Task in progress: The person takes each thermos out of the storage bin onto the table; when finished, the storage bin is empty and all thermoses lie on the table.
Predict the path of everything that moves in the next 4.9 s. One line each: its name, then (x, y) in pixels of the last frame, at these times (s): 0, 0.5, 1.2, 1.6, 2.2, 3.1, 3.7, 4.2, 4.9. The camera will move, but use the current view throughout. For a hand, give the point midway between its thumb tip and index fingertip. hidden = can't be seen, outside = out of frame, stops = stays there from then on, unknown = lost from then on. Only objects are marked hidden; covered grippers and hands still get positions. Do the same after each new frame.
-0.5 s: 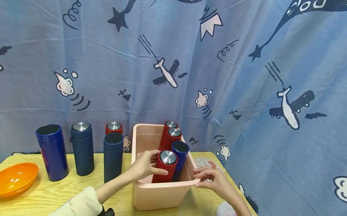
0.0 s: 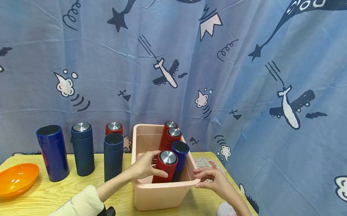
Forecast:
red thermos with silver lid: (165, 169) (161, 165) (158, 155) (151, 143) (135, 141) (95, 169) (71, 177) (56, 183) (67, 177)
left hand: (173, 164) (172, 157) (166, 141) (158, 127) (142, 117) (101, 147) (71, 161) (58, 165) (68, 159)

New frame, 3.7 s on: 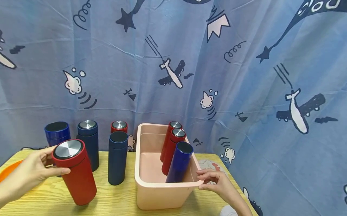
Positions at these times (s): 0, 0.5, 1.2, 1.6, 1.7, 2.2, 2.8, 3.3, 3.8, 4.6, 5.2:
red thermos with silver lid: (76, 173) (63, 178) (73, 173) (78, 168) (80, 167) (83, 165) (86, 163) stops
left hand: (77, 157) (65, 161) (74, 155) (81, 150) (83, 149) (87, 147) (89, 147) (89, 148) (87, 148) (76, 149) (60, 149)

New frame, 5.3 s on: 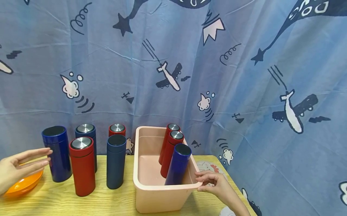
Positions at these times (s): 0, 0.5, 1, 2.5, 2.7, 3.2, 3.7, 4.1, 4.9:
left hand: (56, 154) (63, 164) (86, 177) (188, 147) (190, 147) (188, 152) (188, 160) stops

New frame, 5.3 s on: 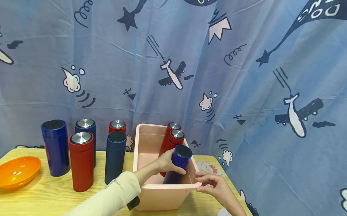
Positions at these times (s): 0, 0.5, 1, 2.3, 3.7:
glossy blue thermos: (178, 165) (178, 166) (175, 160) (156, 142) (120, 148)
left hand: (190, 162) (191, 161) (190, 150) (169, 126) (133, 130)

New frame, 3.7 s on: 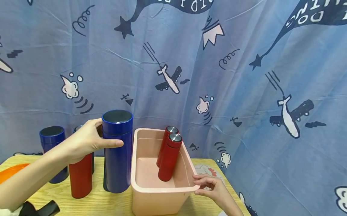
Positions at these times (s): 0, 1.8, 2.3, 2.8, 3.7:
glossy blue thermos: (118, 152) (66, 195) (51, 193) (37, 192) (34, 185)
left hand: (130, 134) (75, 188) unknown

